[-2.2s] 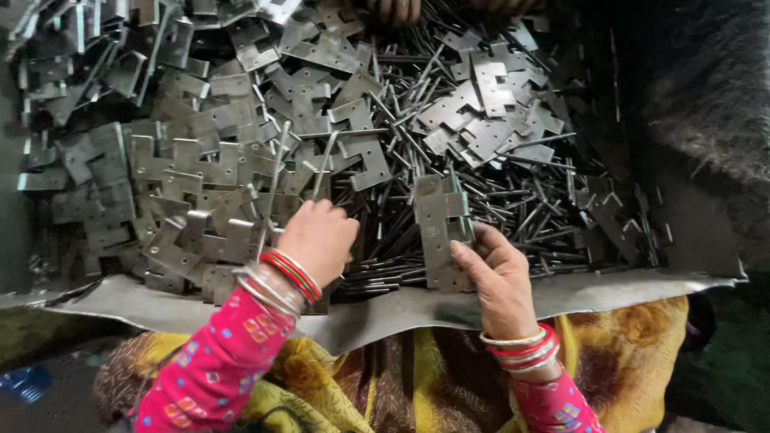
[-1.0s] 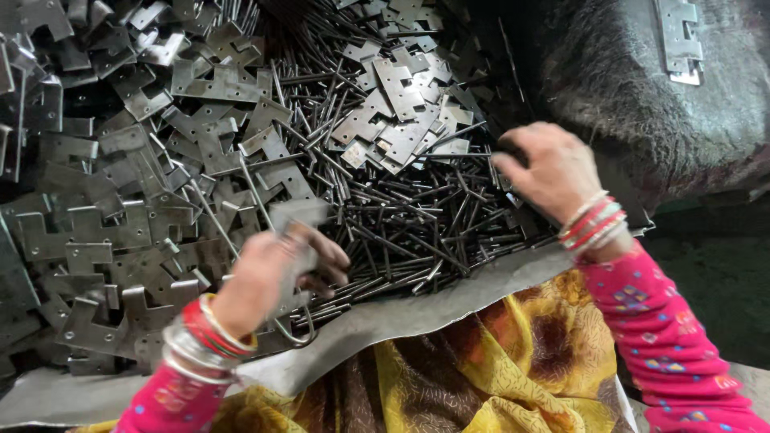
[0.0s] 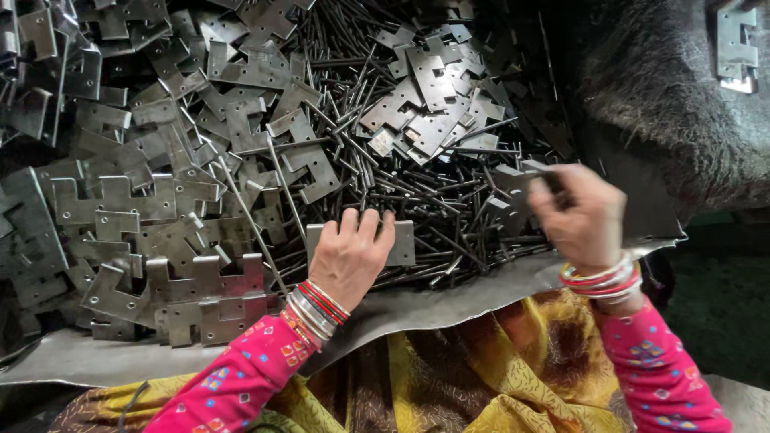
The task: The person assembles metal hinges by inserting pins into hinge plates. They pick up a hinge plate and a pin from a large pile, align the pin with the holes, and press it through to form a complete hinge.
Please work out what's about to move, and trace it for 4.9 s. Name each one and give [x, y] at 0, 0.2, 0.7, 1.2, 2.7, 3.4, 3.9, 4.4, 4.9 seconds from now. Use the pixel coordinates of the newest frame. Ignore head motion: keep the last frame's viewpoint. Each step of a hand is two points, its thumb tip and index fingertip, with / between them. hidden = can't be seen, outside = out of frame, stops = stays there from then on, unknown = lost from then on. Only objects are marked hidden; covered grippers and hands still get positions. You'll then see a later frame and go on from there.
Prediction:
U-shaped wire rake: [267, 216] [267, 216] [267, 216] [267, 216] [267, 216] [267, 216] [253, 222] [273, 221] [230, 269]
notched steel hinge plate: [361, 244] [358, 245] [350, 231] [310, 234] [336, 250] [452, 208] [695, 54] outside hidden
notched steel hinge plate: [517, 196] [502, 191] [508, 198] [434, 225] [365, 246] [461, 209] [705, 55] outside hidden
steel hinge pin: hidden hidden hidden [342, 230] [385, 231] hidden hidden hidden hidden
left hand: [379, 241]/[386, 213] [378, 241]/[383, 218] [368, 247]/[353, 224] [345, 208]/[363, 197] [371, 220]/[395, 209] [255, 169]/[243, 178] [231, 169]/[219, 182] [251, 183]/[286, 196] [237, 155]/[279, 174]
right hand: [533, 182]/[537, 170] [495, 197]/[503, 189] [515, 188]/[503, 180] [457, 206]/[461, 197] [394, 261]/[393, 227] [463, 223]/[466, 206] [720, 53]/[760, 44] [352, 284]/[342, 225] [353, 278]/[327, 233]

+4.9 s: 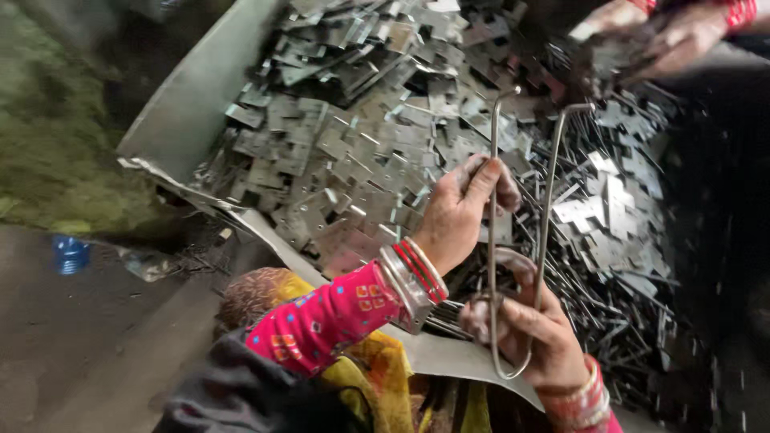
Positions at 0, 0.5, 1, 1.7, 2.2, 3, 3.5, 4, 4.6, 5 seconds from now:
U-shaped wire rake: [521, 235] [478, 259] [451, 274] [551, 190] [579, 194] [629, 200] [682, 178] [607, 227] [562, 277] [666, 234]
left hand: [499, 165]/[511, 192] [281, 81]/[254, 62] [349, 81]/[346, 67] [556, 223]/[543, 225] [480, 230]/[488, 221] [562, 221]/[566, 180] [634, 202]/[626, 189] [537, 222]/[563, 201] [468, 252]/[524, 235] [560, 224]/[592, 199]
right hand: [510, 299]/[499, 254] [390, 193]/[374, 153] [518, 311]/[494, 260] unknown

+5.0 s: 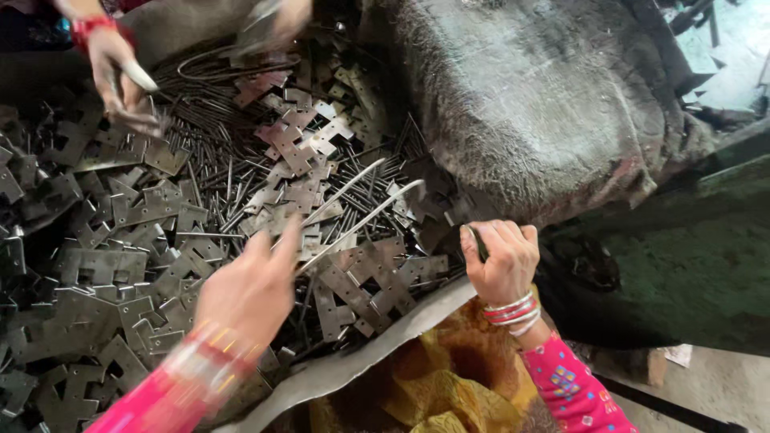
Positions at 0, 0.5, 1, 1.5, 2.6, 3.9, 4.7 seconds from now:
U-shaped wire rake: [343, 223] [352, 268] [208, 320] [69, 369] [37, 408] stops
notched steel hinge plate: hidden hidden hidden hidden [215, 373] [196, 324] [289, 339]
notched steel hinge plate: hidden hidden hidden hidden [362, 276] [368, 274] [298, 335]
left hand: [280, 273]/[289, 227] [295, 284]/[321, 244] [185, 347]/[174, 300] [117, 387]/[53, 391] [181, 368]/[176, 357] [206, 295]/[227, 286] [257, 318]/[286, 295]
right hand: [463, 232]/[469, 233] [477, 233]/[475, 236] [449, 227]/[456, 230] [360, 270]/[361, 240] [373, 286]/[387, 273] [376, 285]/[384, 277] [324, 339]/[320, 319]

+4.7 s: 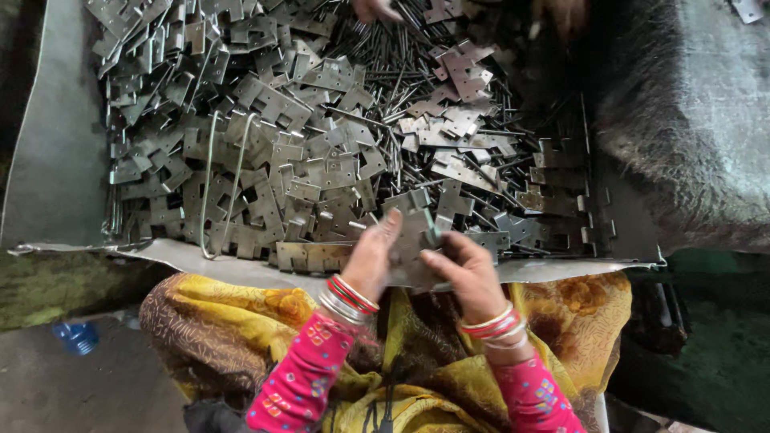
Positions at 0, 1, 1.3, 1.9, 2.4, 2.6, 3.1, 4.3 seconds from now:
notched steel hinge plate: [409, 238] [722, 116] [736, 126] [736, 126] hidden hidden hidden hidden
notched steel hinge plate: [420, 238] [734, 118] [745, 126] [745, 126] hidden hidden hidden hidden
notched steel hinge plate: [315, 256] [351, 251] [371, 226] [345, 211] [421, 185] [397, 187] [351, 218] [549, 165]
notched steel hinge plate: hidden [465, 252] [465, 252] [452, 253] [454, 250] [456, 253] [479, 221] [558, 166]
left hand: [389, 209]/[413, 203] [338, 256]/[333, 246] [327, 226]/[329, 211] [350, 214]/[360, 198] [410, 194]/[409, 190] [396, 200]/[384, 192] [353, 197]/[375, 197] [383, 261]/[379, 241]
right hand: [431, 254]/[429, 237] [721, 135]/[762, 127] [495, 216]/[507, 200] [466, 257]/[459, 233] [461, 257]/[460, 232] [465, 255]/[462, 232] [480, 223]/[493, 215] [567, 190]/[574, 179]

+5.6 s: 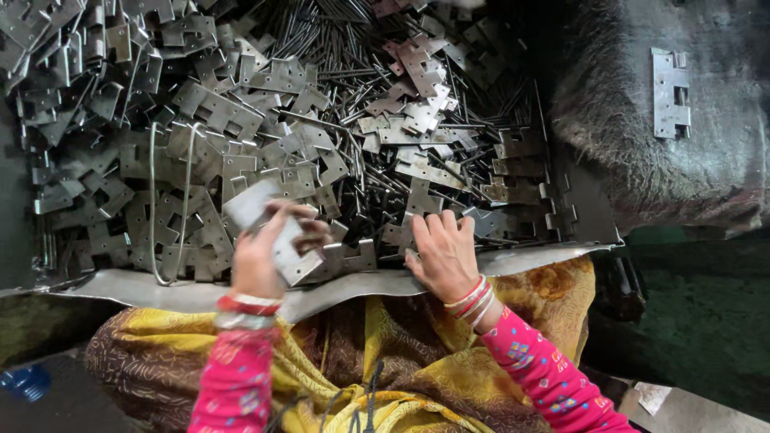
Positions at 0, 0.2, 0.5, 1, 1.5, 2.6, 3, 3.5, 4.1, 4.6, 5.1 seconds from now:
notched steel hinge plate: [274, 231] [357, 202] [359, 210] [331, 239] [344, 243] [632, 64] [657, 76] [657, 76] hidden hidden hidden
notched steel hinge plate: hidden [413, 231] [427, 219] [433, 216] [354, 244] [641, 64] [666, 76] [666, 76] hidden hidden hidden
steel hinge pin: hidden hidden hidden [354, 251] [369, 244] [570, 152] [676, 104] [676, 104] hidden hidden hidden
notched steel hinge plate: hidden hidden hidden hidden hidden [210, 240] [334, 232] [374, 221] [354, 241] [365, 247] [436, 207]
notched steel hinge plate: hidden hidden hidden [408, 214] [408, 214] [408, 214] [408, 210] [469, 196] [429, 200] [375, 247] [444, 206]
steel hinge pin: hidden hidden hidden hidden hidden hidden hidden hidden [365, 239] [392, 243] [456, 205]
left hand: [284, 223]/[290, 218] [377, 213]/[359, 208] [374, 203]/[360, 197] [332, 211]/[354, 209] [336, 215]/[367, 207] [163, 217]/[210, 204] [355, 239]/[356, 245] [373, 233]/[365, 226] [354, 222]/[370, 210] [346, 216]/[382, 206] [351, 251]/[358, 239]
right hand: [409, 250]/[418, 225] [426, 232]/[433, 221] [431, 229]/[441, 218] [434, 223]/[443, 209] [392, 240]/[393, 227] [617, 91]/[641, 75] [411, 207]/[434, 193] [448, 197]/[470, 194] [433, 212]/[439, 187] [397, 247]/[395, 226] [459, 209]/[454, 198]

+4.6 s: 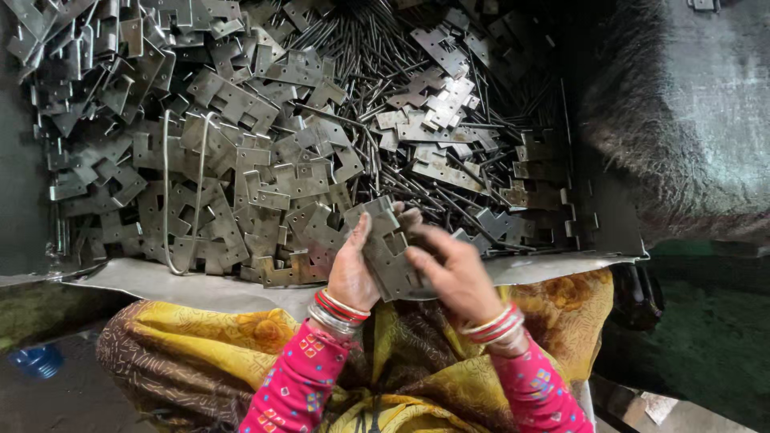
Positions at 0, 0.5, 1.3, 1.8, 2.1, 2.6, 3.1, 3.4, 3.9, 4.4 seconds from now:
notched steel hinge plate: [383, 249] [455, 211] [724, 73] [724, 73] [724, 73] hidden hidden hidden hidden hidden
notched steel hinge plate: [393, 249] [465, 211] [734, 74] [734, 74] [734, 74] hidden hidden hidden hidden hidden
steel hinge pin: [405, 244] [473, 209] hidden hidden hidden hidden hidden hidden hidden hidden
notched steel hinge plate: hidden hidden [293, 229] [380, 227] [423, 245] [353, 239] [383, 248] [386, 252] [457, 233] [740, 58]
notched steel hinge plate: hidden hidden [473, 227] [468, 233] [467, 231] [496, 210] [431, 211] [395, 252] [467, 234] [753, 60]
steel hinge pin: hidden hidden hidden hidden hidden [357, 248] [397, 253] [402, 249] [482, 225] outside
left hand: [360, 215]/[398, 207] [363, 249]/[370, 238] [251, 198]/[273, 193] [396, 235]/[393, 235] [429, 257]/[422, 243] [356, 209]/[367, 206] [368, 216]/[398, 213] [360, 216]/[396, 211] [371, 198]/[354, 176] [335, 207]/[332, 170]
right hand: [411, 249]/[410, 227] [476, 213]/[471, 201] [609, 122]/[618, 119] [484, 247]/[477, 219] [475, 251]/[477, 223] [500, 210]/[506, 201] [431, 224]/[436, 216] [434, 222]/[438, 206] [470, 249]/[470, 234] [748, 70]/[761, 55]

